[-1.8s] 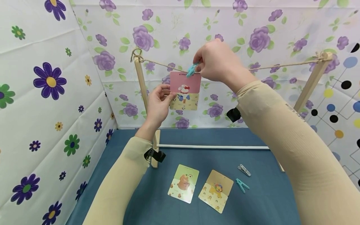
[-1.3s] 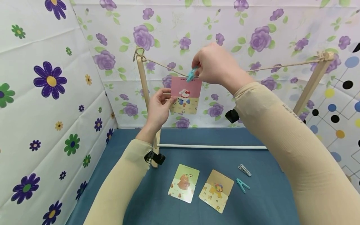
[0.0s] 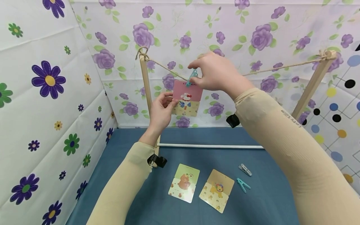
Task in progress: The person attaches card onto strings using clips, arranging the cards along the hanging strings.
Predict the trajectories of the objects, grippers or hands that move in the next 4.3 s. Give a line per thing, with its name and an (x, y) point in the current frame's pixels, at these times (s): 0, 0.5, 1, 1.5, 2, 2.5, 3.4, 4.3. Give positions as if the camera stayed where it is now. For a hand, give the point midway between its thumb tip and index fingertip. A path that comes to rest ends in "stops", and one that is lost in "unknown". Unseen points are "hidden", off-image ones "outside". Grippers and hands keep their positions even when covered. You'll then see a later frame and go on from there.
left hand: (175, 97) (173, 96) (170, 98) (170, 103) (172, 113) (176, 124) (182, 146) (186, 155)
right hand: (187, 76) (190, 71) (201, 103) (203, 113) (207, 121) (208, 129) (202, 144) (208, 150)

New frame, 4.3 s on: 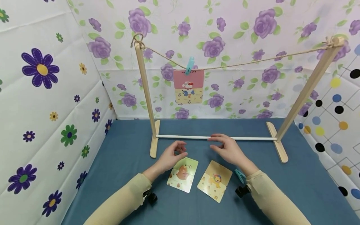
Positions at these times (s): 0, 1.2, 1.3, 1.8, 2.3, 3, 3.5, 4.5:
left hand: (185, 147) (183, 161) (183, 161) (182, 161) (182, 164) stops
right hand: (207, 142) (220, 157) (221, 157) (228, 165) (234, 166) (236, 174) (234, 176) (235, 176)

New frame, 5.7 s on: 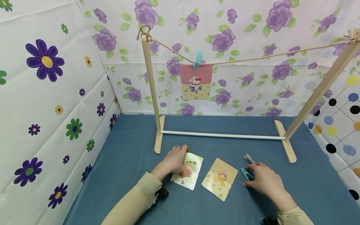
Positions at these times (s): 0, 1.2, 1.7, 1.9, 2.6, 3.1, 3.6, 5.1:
green bear card: (188, 171) (188, 169) (189, 167) (189, 166) (192, 164) (193, 163) (194, 161) (195, 155)
turquoise clothespin: (247, 174) (247, 174) (247, 173) (247, 173) (245, 170) (245, 167) (247, 163) (249, 158)
left hand: (185, 162) (182, 158) (180, 154) (180, 154) (183, 155) (183, 158) (185, 159) (184, 154)
right hand: (240, 175) (241, 175) (243, 174) (243, 174) (242, 171) (243, 166) (244, 162) (246, 158)

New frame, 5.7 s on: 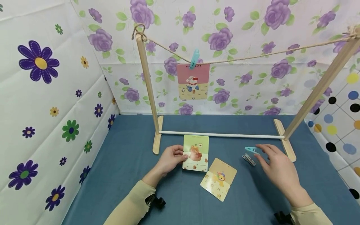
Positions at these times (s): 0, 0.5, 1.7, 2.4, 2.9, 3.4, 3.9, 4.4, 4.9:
green bear card: (196, 153) (200, 150) (206, 148) (211, 141) (216, 131) (220, 122) (223, 115) (227, 104) (229, 99)
turquoise clothespin: (253, 150) (258, 141) (261, 127) (265, 118) (268, 110) (271, 100) (275, 90) (275, 76) (269, 69)
left hand: (185, 153) (189, 150) (195, 148) (200, 140) (203, 132) (206, 123) (210, 115) (213, 106) (215, 100)
right hand: (250, 151) (256, 141) (263, 129) (268, 118) (273, 107) (275, 96) (281, 84) (279, 71) (272, 62)

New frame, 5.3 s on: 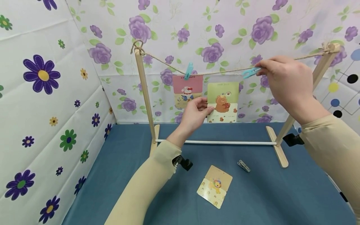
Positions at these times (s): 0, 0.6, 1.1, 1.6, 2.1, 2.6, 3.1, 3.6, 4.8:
turquoise clothespin: (251, 72) (247, 66) (245, 66) (241, 67) (240, 67) (239, 67) (239, 69) (237, 73) (236, 78)
right hand: (255, 66) (250, 60) (248, 60) (244, 60) (243, 60) (240, 62) (241, 63) (239, 68) (237, 75)

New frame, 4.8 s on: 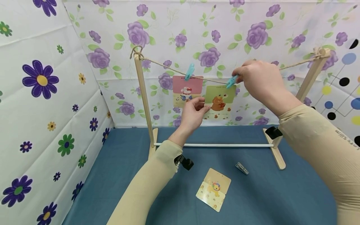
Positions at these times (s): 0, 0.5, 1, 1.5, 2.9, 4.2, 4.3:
green bear card: (219, 102) (220, 101) (220, 101) (219, 100) (225, 98) stops
right hand: (233, 78) (234, 79) (233, 80) (232, 79) (233, 79) (238, 84) (238, 85)

